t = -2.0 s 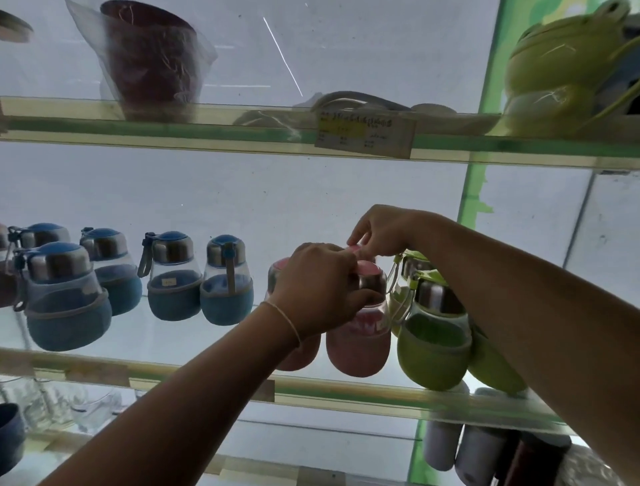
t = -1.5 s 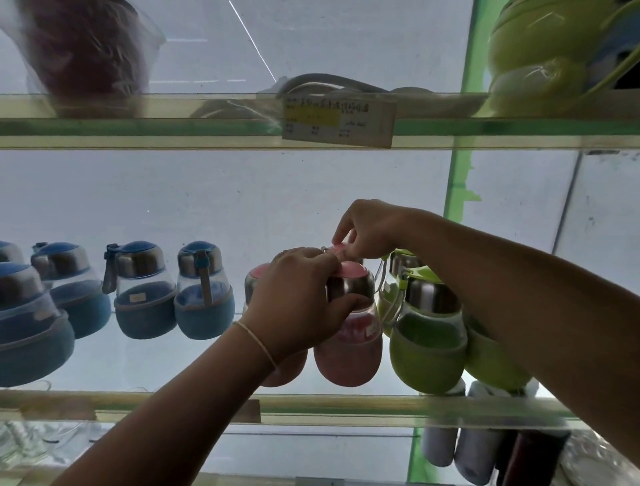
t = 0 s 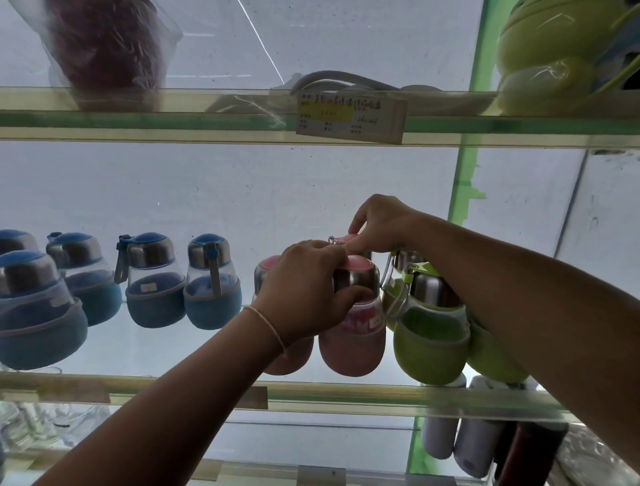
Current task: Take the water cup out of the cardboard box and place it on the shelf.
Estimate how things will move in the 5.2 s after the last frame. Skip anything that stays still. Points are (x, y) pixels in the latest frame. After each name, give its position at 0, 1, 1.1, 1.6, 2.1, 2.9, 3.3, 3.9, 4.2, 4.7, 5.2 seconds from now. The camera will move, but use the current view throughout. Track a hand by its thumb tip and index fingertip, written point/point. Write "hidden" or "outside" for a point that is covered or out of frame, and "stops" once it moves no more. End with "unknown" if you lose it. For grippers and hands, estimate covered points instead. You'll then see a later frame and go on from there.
pink-sleeved glass bottle with steel lid: (282, 336) (282, 336) (282, 336) (282, 336) (282, 336) (282, 336) (282, 336) (282, 336) (282, 336) (262, 309) (270, 295)
pink-sleeved glass bottle with steel lid: (351, 246) (352, 249) (352, 249) (352, 249) (352, 249) (352, 249) (334, 282) (333, 282) (331, 289) stops
left hand: (372, 285)/(349, 264) (314, 277)/(290, 218) (300, 291)/(279, 226) (297, 342)/(251, 278) (282, 335)/(260, 287) (276, 332)/(258, 285) (271, 337)/(255, 287) (271, 338)/(254, 286) (268, 337)/(245, 284) (271, 349)/(247, 307) (263, 327)/(236, 305)
right hand: (337, 250)/(348, 239) (357, 225)/(354, 221) (349, 224)/(347, 221) (282, 256)/(270, 249) (340, 293)/(323, 266) (342, 290)/(332, 262) (348, 261)/(333, 247) (339, 259)/(334, 244) (307, 248)/(277, 229) (283, 279)/(237, 259) (255, 269)/(278, 251)

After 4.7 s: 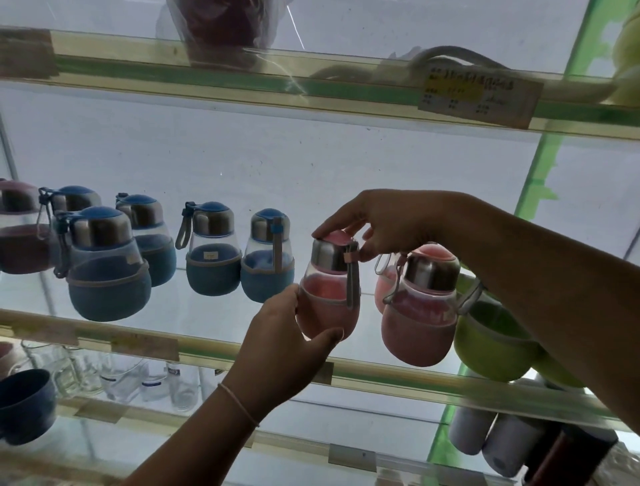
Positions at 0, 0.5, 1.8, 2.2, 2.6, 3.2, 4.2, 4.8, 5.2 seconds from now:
pink-sleeved glass bottle with steel lid: (331, 288) (334, 275) (345, 268) (346, 268) (345, 270) (344, 268) (341, 283) stops
left hand: (345, 327)/(317, 284) (332, 304)/(297, 282) (347, 306)/(326, 276) (345, 305)/(327, 279) (344, 304)/(315, 271) (340, 300)/(308, 263) (37, 208)/(41, 191) outside outside
right hand: (355, 260)/(310, 236) (325, 247)/(341, 232) (323, 238)/(356, 231) (323, 237)/(368, 229) (326, 237)/(368, 228) (332, 238)/(362, 231) (94, 193)/(114, 180) outside outside

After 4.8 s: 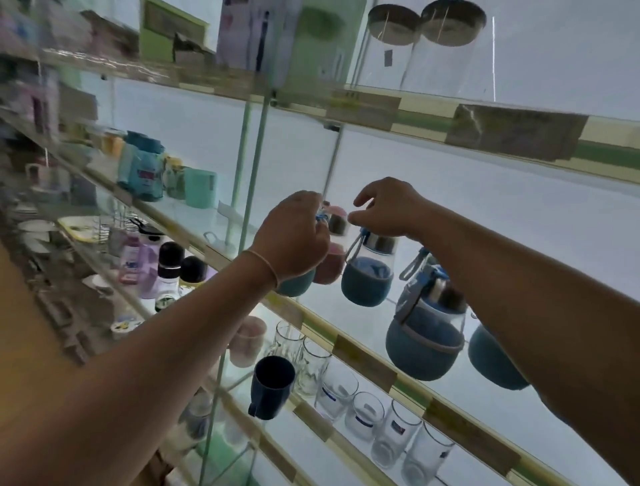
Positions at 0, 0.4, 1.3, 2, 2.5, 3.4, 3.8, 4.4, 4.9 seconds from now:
pink-sleeved glass bottle with steel lid: (330, 246) (330, 252) (342, 218) (372, 193) (419, 231) outside outside outside outside
left hand: (321, 220)/(320, 199) (323, 211)/(319, 208) (324, 225)/(320, 207) (355, 232)/(345, 213) (402, 279)/(381, 244) outside outside outside outside
right hand: (350, 213)/(354, 203) (321, 204)/(336, 206) (339, 195)/(355, 195) (396, 164)/(401, 183) (456, 194)/(461, 201) outside outside outside outside

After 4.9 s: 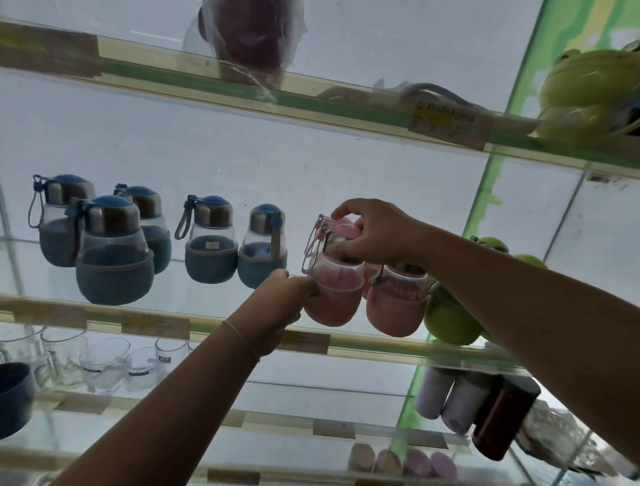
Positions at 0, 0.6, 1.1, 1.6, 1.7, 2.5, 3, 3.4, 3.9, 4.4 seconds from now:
left hand: (319, 293)/(309, 285) (322, 293)/(312, 289) (313, 296)/(319, 299) (318, 273)/(314, 257) (315, 259)/(310, 246) (225, 243)/(219, 218) (232, 271)/(238, 264) (245, 275)/(250, 262) (243, 282)/(237, 262) (249, 273)/(249, 273)
right hand: (330, 247)/(329, 218) (333, 253)/(331, 221) (333, 251)/(333, 232) (366, 193)/(361, 200) (379, 190)/(371, 200) (300, 197)/(285, 189) (286, 219)/(252, 200) (287, 220)/(251, 204) (269, 232)/(260, 209) (257, 227)/(282, 220)

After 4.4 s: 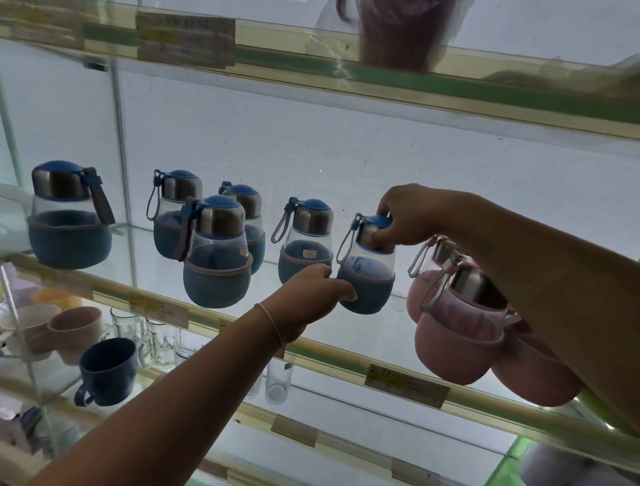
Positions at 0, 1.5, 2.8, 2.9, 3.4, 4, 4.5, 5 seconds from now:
blue-sleeved glass bottle with steel lid: (367, 266) (376, 266) (387, 275) stops
blue-sleeved glass bottle with steel lid: (217, 253) (217, 253) (217, 253) (217, 253) (217, 253) (217, 253) (220, 256) (236, 258)
left hand: (355, 295)/(348, 291) (368, 309)/(359, 283) (311, 285)/(306, 259) (309, 285)/(307, 258) (309, 292)/(312, 258) (265, 241)/(268, 208) (179, 253)/(163, 217) (193, 273)/(196, 263)
right hand: (362, 239)/(388, 232) (364, 235)/(396, 232) (300, 215)/(312, 197) (301, 215)/(313, 197) (307, 216)/(320, 199) (269, 202)/(270, 174) (214, 224)/(200, 197) (212, 218)/(222, 198)

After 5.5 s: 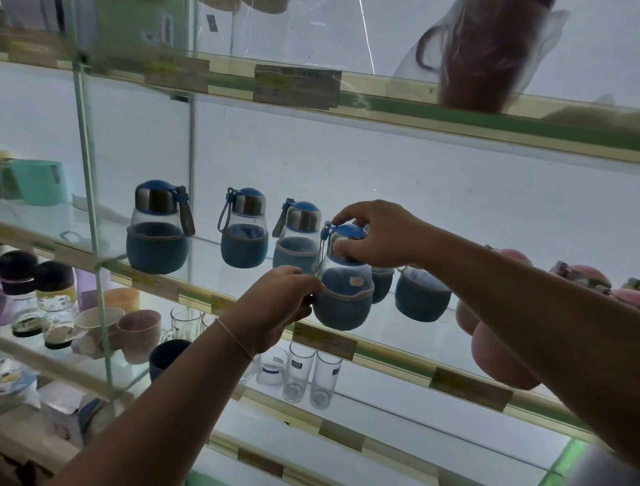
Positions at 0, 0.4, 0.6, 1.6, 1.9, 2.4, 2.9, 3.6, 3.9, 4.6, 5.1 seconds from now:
blue-sleeved glass bottle with steel lid: (345, 279) (395, 295) (414, 299) (440, 307) (437, 314) stops
blue-sleeved glass bottle with steel lid: (298, 243) (298, 243) (298, 243) (298, 243) (298, 243) (298, 243) (289, 244) (304, 257) (321, 269) (369, 285) (375, 287)
left hand: (316, 292)/(321, 289) (373, 308)/(374, 299) (394, 314)/(396, 306) (406, 301)/(402, 289) (343, 262)/(330, 245) (284, 262)/(279, 239) (285, 269)/(285, 254) (276, 265)/(266, 236) (292, 274)/(282, 238) (342, 302)/(326, 257) (349, 304)/(331, 260)
right hand: (334, 244)/(329, 223) (392, 261)/(383, 234) (412, 265)/(401, 238) (419, 250)/(419, 227) (376, 233)/(378, 210) (297, 220)/(303, 197) (280, 214)/(286, 196) (304, 230)/(299, 204) (320, 241)/(317, 216) (363, 255)/(360, 229) (371, 256)/(366, 230)

